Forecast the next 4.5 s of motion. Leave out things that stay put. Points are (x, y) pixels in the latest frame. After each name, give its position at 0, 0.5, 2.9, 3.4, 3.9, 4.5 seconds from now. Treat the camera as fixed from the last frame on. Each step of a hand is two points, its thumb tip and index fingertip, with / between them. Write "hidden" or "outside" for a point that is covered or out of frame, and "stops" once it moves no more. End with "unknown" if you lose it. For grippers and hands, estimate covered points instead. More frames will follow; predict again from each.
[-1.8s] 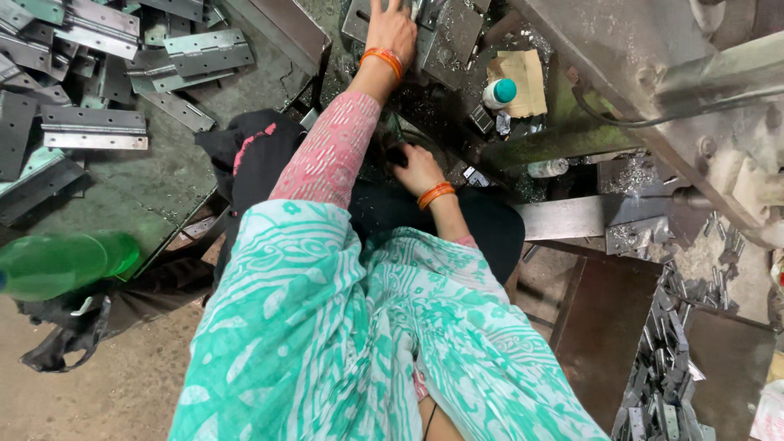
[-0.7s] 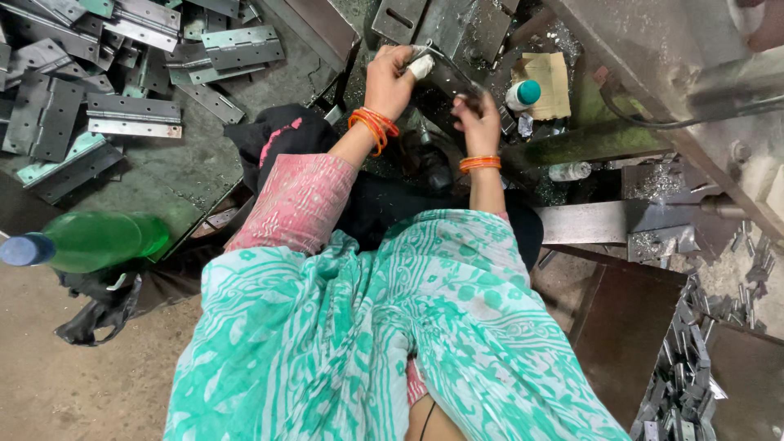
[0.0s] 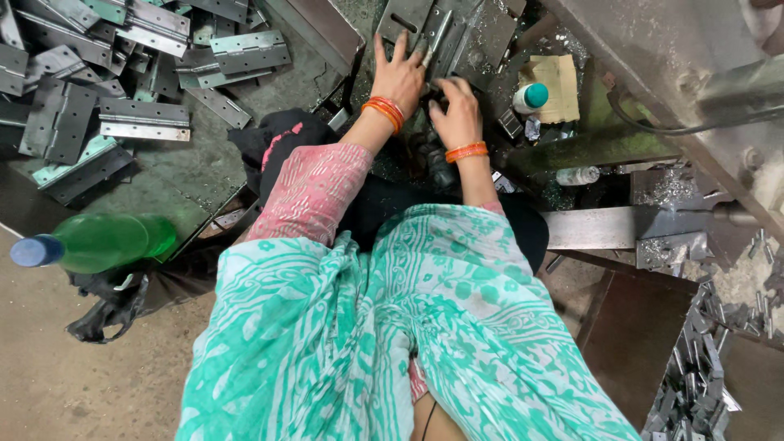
steel butt hinge: (250, 51) (250, 51) (250, 51) hidden hidden (237, 79)
metal lever with black knob: (441, 172) (416, 181) (411, 180) (439, 140) (443, 143) (426, 144)
right hand: (427, 101)/(431, 76) (402, 186)/(407, 158) (399, 187)/(404, 162) (431, 148)/(438, 127) (438, 151)/(444, 131) (417, 152)/(423, 132)

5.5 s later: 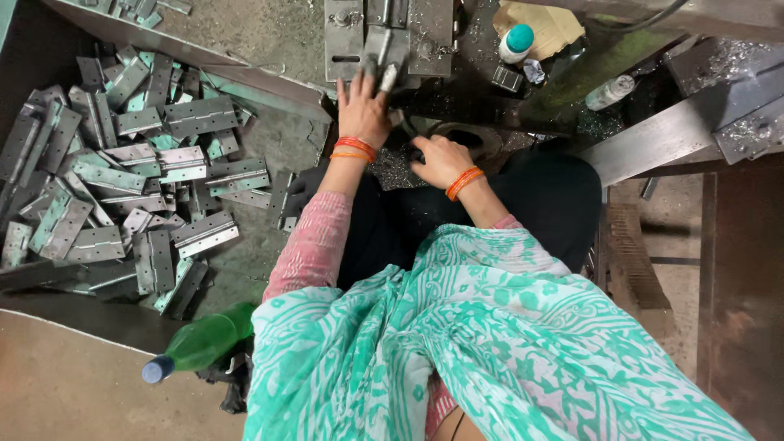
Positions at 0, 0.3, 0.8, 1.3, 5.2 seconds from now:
steel butt hinge: (385, 51) (382, 30) (394, 25) (403, 43) hidden
metal lever with black knob: (416, 153) (413, 153) (433, 180) (435, 154) (444, 156)
left hand: (391, 104)/(380, 73) (388, 87)/(385, 79) (400, 75)/(403, 58) (409, 68)/(409, 62) unknown
right hand: (416, 166)/(417, 144) (413, 169)/(415, 150) (427, 193)/(423, 170) (438, 170)/(437, 147) (447, 170)/(449, 135)

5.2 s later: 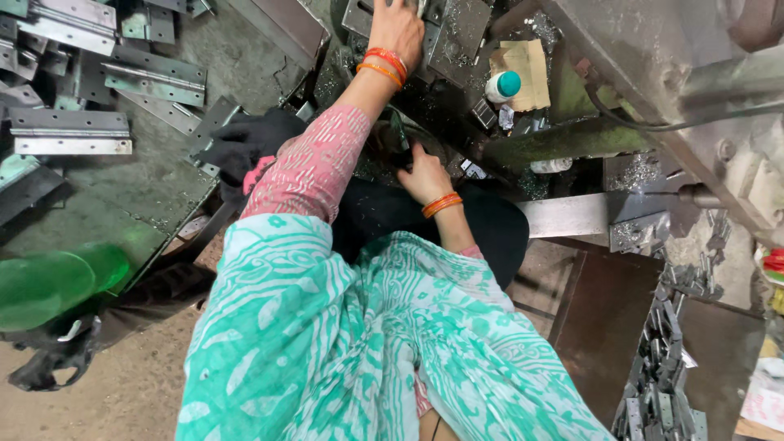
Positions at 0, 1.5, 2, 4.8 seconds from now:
steel butt hinge: hidden (419, 44) (418, 29) (422, 10)
metal lever with black knob: (404, 158) (421, 190) (404, 171) (396, 176)
right hand: (399, 172)/(412, 140) (430, 94)/(433, 75) (398, 180)/(407, 150) (384, 185)/(387, 156)

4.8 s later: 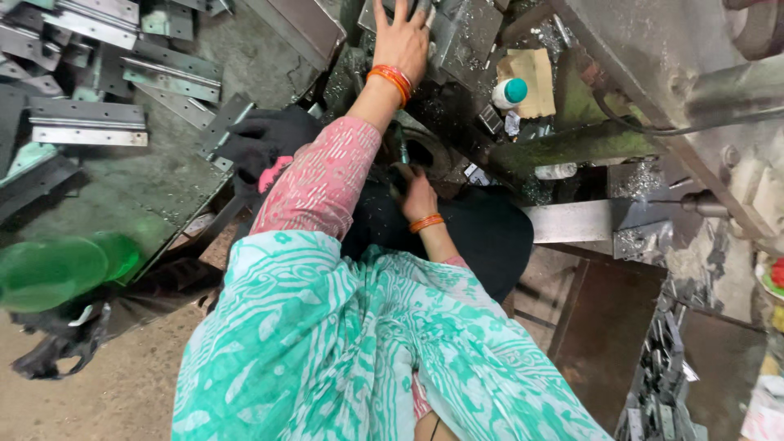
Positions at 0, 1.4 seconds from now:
metal lever with black knob: (402, 179) (398, 117)
left hand: (425, 37)/(425, 21) (373, 200)/(388, 187)

